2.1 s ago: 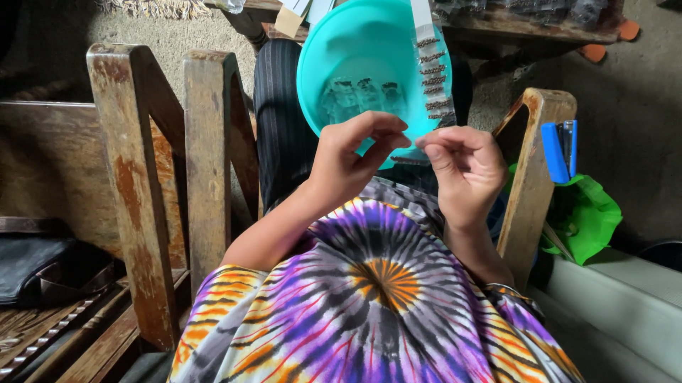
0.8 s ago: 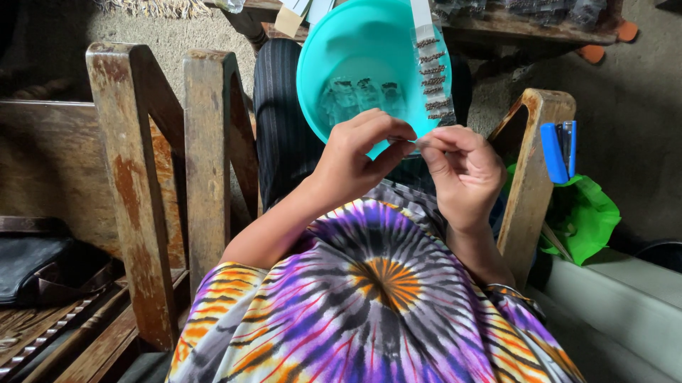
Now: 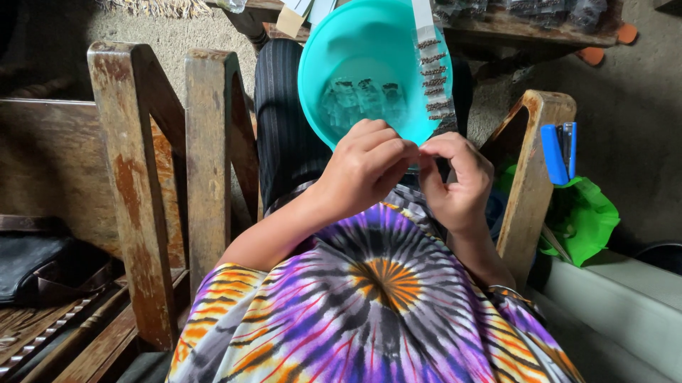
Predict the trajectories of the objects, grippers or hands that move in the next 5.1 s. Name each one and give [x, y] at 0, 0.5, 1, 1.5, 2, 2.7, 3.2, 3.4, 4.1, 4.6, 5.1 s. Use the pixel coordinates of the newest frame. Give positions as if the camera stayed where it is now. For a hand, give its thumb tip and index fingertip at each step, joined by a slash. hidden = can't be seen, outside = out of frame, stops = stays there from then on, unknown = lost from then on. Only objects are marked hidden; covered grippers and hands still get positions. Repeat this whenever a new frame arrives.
small clear packet of dark seeds: [413, 164] [415, 159] [407, 159] [407, 161] [406, 158] [398, 164] [394, 163] [390, 167] [380, 163] [390, 169] hidden
left hand: [412, 151]/[414, 157] [405, 153]/[407, 157] [400, 150]/[403, 155] [401, 154]/[409, 145] [398, 155]/[393, 155] [401, 155]/[401, 134] [397, 157]/[397, 155] [390, 158]/[389, 157] [380, 150]/[374, 157] [387, 156]/[385, 156] [427, 154]/[429, 142]
right hand: [422, 149]/[421, 150] [430, 147]/[426, 153] [416, 151]/[415, 142] [411, 150]/[417, 159] [405, 151]/[410, 155] [409, 151]/[406, 163] [403, 154]/[401, 159] [398, 162]/[396, 169] [386, 160]/[386, 167] [398, 165]/[396, 169] [408, 167]/[407, 172]

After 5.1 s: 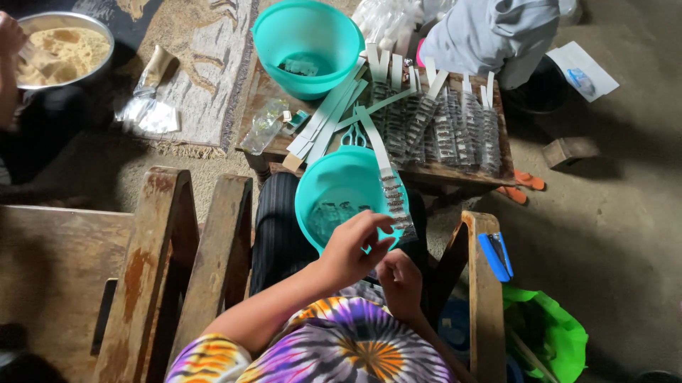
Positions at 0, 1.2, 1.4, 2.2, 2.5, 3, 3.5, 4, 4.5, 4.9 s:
small clear packet of dark seeds: hidden [363, 269] [367, 264] [389, 229] [389, 227] [374, 221] [379, 238] [377, 232] [378, 240] [378, 242]
left hand: [391, 240]/[391, 229] [482, 353]/[505, 339] [494, 341]/[475, 314] [389, 225]/[391, 210] [379, 219]/[387, 207] [371, 216]/[371, 222] [380, 226]/[382, 213] [376, 225]/[376, 221] [369, 228]/[375, 224] [366, 230]/[379, 231]
right hand: [381, 262]/[381, 267] [376, 265]/[374, 269] [385, 261]/[380, 264] [397, 225]/[398, 229] [400, 217]/[400, 222] [378, 230]/[370, 217] [390, 226]/[410, 196] [383, 223]/[383, 224] [388, 230]/[391, 227] [386, 235]/[389, 234]

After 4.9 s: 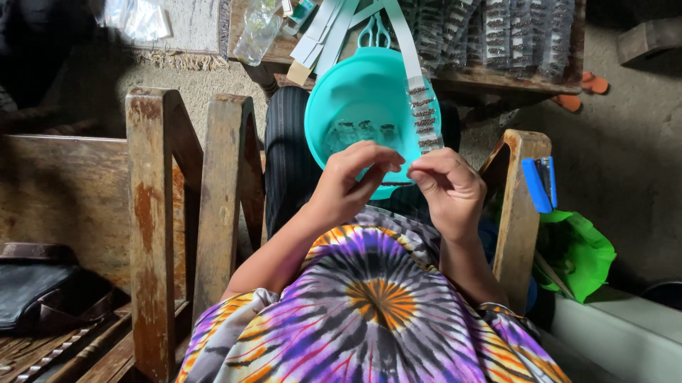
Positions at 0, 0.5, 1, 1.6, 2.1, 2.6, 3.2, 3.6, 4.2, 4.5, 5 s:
small clear packet of dark seeds: [400, 178] [402, 169] [404, 173] [401, 176] [403, 179] [406, 177] [396, 171] [396, 176] [466, 174] [467, 181] [459, 183]
left hand: [386, 163]/[402, 166] [392, 162]/[401, 151] [396, 164]/[405, 159] [393, 167]/[399, 161] [402, 169]/[404, 165] [405, 178]/[407, 176] [387, 167]/[387, 165] [394, 174]/[385, 171] [367, 108]/[368, 102] [395, 74]/[391, 79] [417, 86]/[409, 74]
right hand: [410, 170]/[414, 167] [405, 166]/[413, 155] [409, 165]/[410, 161] [409, 168]/[413, 165] [409, 168]/[413, 169] [410, 172]/[408, 176] [419, 167]/[414, 160] [399, 167]/[400, 169] [480, 163]/[481, 169] [483, 175]/[483, 179] [475, 179]/[474, 180]

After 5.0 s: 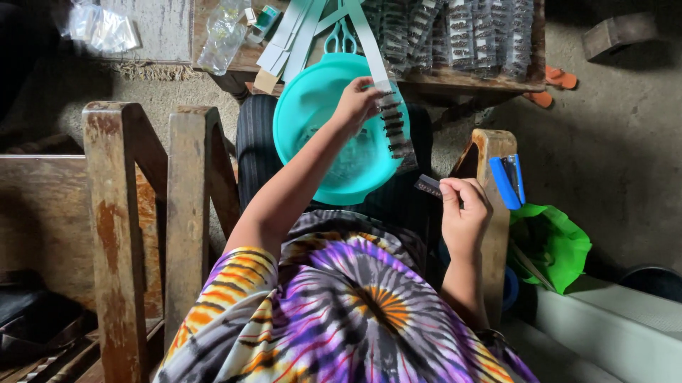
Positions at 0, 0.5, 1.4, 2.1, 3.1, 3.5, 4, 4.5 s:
small clear packet of dark seeds: [429, 186] [421, 185] [399, 170] [378, 185] [380, 187] [380, 179] [376, 177] [371, 172]
white cardboard strip with seed packets attached: [385, 90] [374, 109] [354, 163] [317, 175] [334, 186] [334, 182] [333, 180] [326, 177]
left hand: [387, 90]/[379, 79] [385, 112]/[383, 87] [381, 189]/[387, 152] [367, 206]/[375, 169] [374, 180]/[372, 175] [370, 173]/[369, 170] [372, 172]/[370, 167] [368, 157]/[371, 160]
right hand: [444, 181]/[443, 183] [436, 178]/[436, 180] [416, 155]/[433, 134] [390, 171]/[417, 138] [391, 175]/[413, 148] [395, 175]/[412, 140] [375, 167]/[386, 169] [374, 159]/[385, 163]

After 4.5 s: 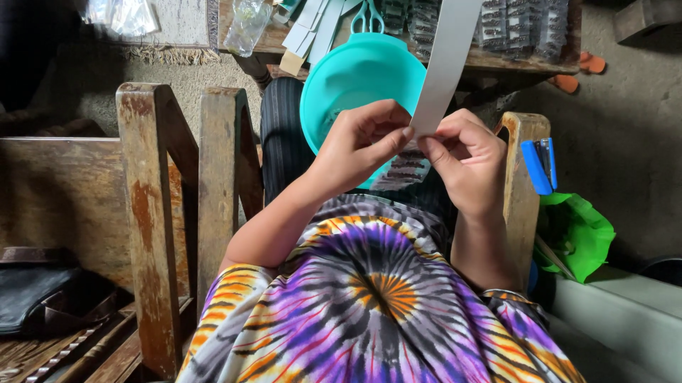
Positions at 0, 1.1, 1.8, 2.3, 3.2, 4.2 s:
small clear packet of dark seeds: [412, 148] [411, 141] [411, 140] [415, 138] [412, 144] [394, 130]
white cardboard strip with seed packets attached: [422, 130] [420, 123] [422, 123] [425, 122] [421, 126] [397, 115]
left hand: [412, 131]/[414, 135] [408, 126]/[409, 123] [412, 125]/[416, 124] [410, 128]/[417, 121] [409, 136]/[412, 130] [390, 118]/[385, 119]
right hand: [415, 135]/[425, 139] [416, 129]/[426, 137] [417, 128]/[426, 136] [419, 126]/[429, 134] [413, 134]/[423, 137] [519, 156]/[556, 147]

